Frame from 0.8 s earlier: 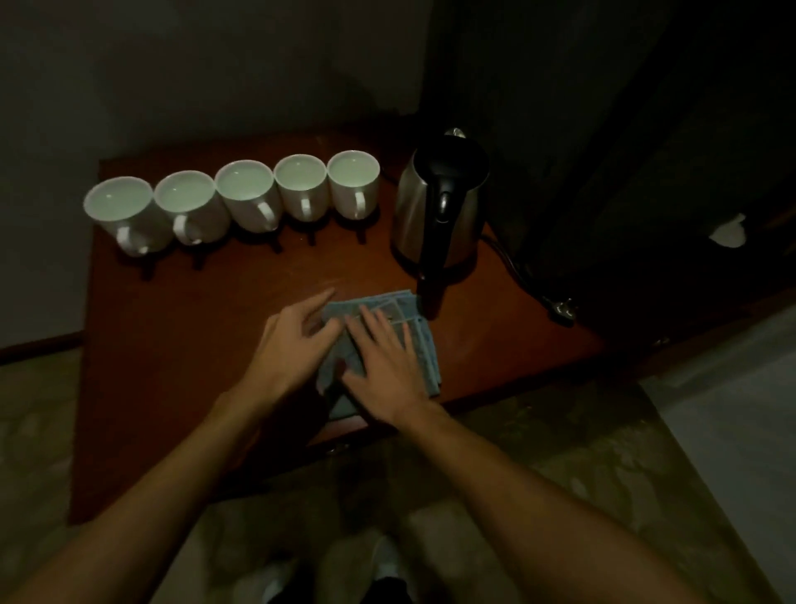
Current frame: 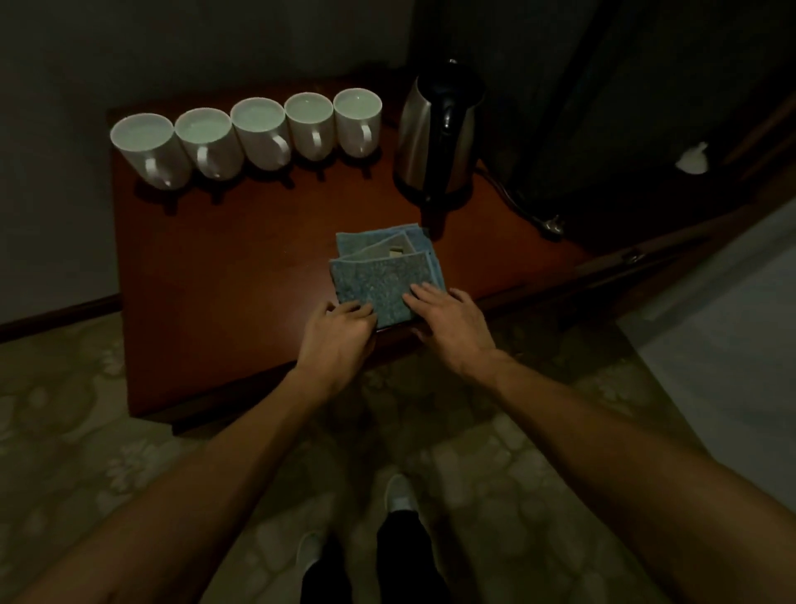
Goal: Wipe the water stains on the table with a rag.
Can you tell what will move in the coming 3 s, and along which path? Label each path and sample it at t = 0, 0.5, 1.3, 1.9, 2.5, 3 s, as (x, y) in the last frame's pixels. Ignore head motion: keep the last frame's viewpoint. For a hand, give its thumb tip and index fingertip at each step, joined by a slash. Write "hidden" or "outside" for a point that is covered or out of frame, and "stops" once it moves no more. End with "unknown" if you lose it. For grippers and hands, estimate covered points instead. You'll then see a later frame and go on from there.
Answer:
folded blue rag: (387, 275) (383, 277) outside outside outside outside
left hand: (372, 332)/(373, 323) (365, 315)/(366, 314) unknown
right hand: (415, 323)/(403, 283) (415, 316)/(408, 305) outside outside outside outside

